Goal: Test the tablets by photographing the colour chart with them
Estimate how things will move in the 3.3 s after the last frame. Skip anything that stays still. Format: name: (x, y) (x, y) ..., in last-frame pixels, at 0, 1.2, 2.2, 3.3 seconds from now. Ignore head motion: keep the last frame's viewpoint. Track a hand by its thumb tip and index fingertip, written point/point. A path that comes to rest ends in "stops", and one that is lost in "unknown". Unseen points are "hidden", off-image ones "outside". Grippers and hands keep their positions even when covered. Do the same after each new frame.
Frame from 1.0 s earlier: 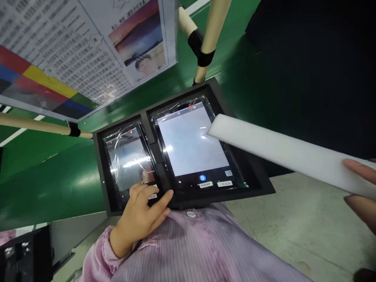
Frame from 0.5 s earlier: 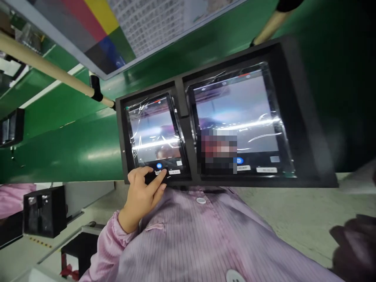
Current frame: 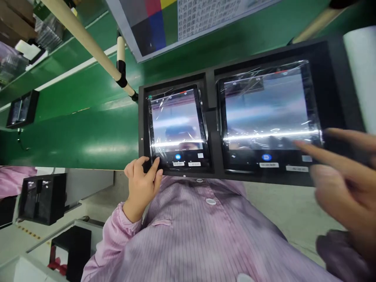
black tablet with protective film: (176, 128) (177, 130) (201, 90) (198, 94)
left hand: (158, 169)/(158, 160) (153, 145)/(151, 131) (187, 151)/(128, 152) (192, 155)/(135, 160)
right hand: (313, 164)/(297, 139) (213, 148)/(201, 133) (292, 111)/(229, 113) (294, 114)/(228, 118)

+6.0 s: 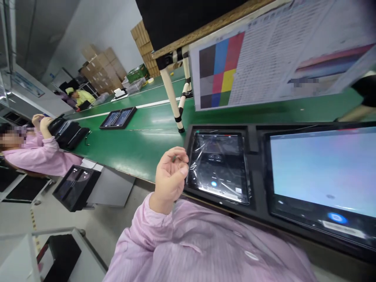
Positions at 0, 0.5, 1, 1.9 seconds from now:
black tablet with protective film: hidden hidden (314, 150) (259, 126)
left hand: (191, 168)/(181, 154) (190, 179)/(181, 176) (191, 172)/(185, 166) (229, 179)/(187, 147)

